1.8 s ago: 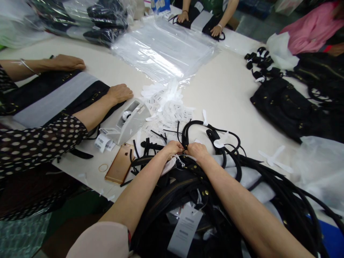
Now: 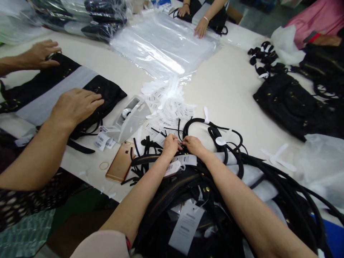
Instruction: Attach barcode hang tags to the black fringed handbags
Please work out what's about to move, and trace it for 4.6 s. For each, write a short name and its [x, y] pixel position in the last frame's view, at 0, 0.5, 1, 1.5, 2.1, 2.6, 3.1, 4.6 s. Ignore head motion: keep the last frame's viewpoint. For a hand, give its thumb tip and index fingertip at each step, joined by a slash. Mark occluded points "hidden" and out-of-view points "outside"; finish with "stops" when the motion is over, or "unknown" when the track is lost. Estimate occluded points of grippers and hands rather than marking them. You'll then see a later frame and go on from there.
white barcode hang tag: [187, 159] [187, 160] [187, 159] [187, 152] [188, 149] [185, 149] [184, 151] [182, 153]
left hand: [177, 140]/[178, 138] [179, 143]/[179, 139] [179, 144]/[181, 140] [182, 143]/[184, 144] [183, 145]/[184, 145] [181, 142]/[183, 142] [179, 141]/[179, 141] [179, 141]/[180, 142]
right hand: [183, 142]/[182, 144] [183, 142]/[182, 144] [185, 141]/[184, 142] [196, 144]/[192, 140] [199, 141]/[198, 139] [185, 139]/[186, 136] [188, 134]/[185, 133] [183, 141]/[182, 137]

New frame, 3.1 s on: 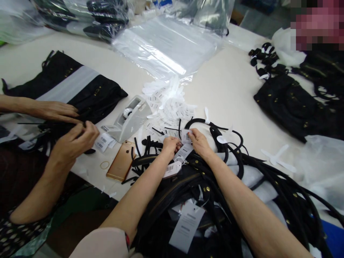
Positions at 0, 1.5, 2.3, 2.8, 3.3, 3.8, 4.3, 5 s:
black fringed handbag with white paper band: hidden hidden hidden hidden [210, 245] [210, 245] outside [213, 257]
black fringed handbag: [182, 187] [182, 187] [182, 187] [182, 187] [182, 187] [200, 195] [210, 230] [210, 230]
left hand: [179, 141]/[179, 141] [179, 141]/[180, 142] [182, 148]/[183, 151] [184, 147]/[186, 149] [170, 134]/[172, 133] [209, 176]/[217, 134] [183, 133]/[181, 126] [259, 247]/[264, 232]
right hand: [189, 134]/[186, 133] [184, 141]/[182, 137] [182, 140]/[181, 143] [192, 123]/[191, 125] [183, 124]/[182, 117] [290, 165]/[270, 149] outside outside

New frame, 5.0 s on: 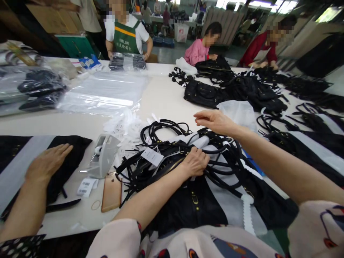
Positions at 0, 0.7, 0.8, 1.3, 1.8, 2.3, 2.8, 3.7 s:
black fringed handbag with white paper band: [199, 197] [209, 191] [207, 186] [198, 185] [200, 192] [207, 186] [211, 182] [200, 181]
left hand: [204, 167]/[205, 160] [206, 158]/[199, 153] [194, 138]/[189, 138] [183, 142]/[185, 131] [171, 141]/[171, 132] [188, 162]/[191, 143] [175, 145]/[175, 137] [178, 142]/[176, 132]
right hand: [197, 122]/[192, 117] [239, 128]/[236, 125] [242, 129]/[239, 125] [203, 158]/[198, 151] [181, 142]/[180, 132] [213, 169]/[204, 154] [229, 120]/[220, 112] [185, 149]/[182, 138]

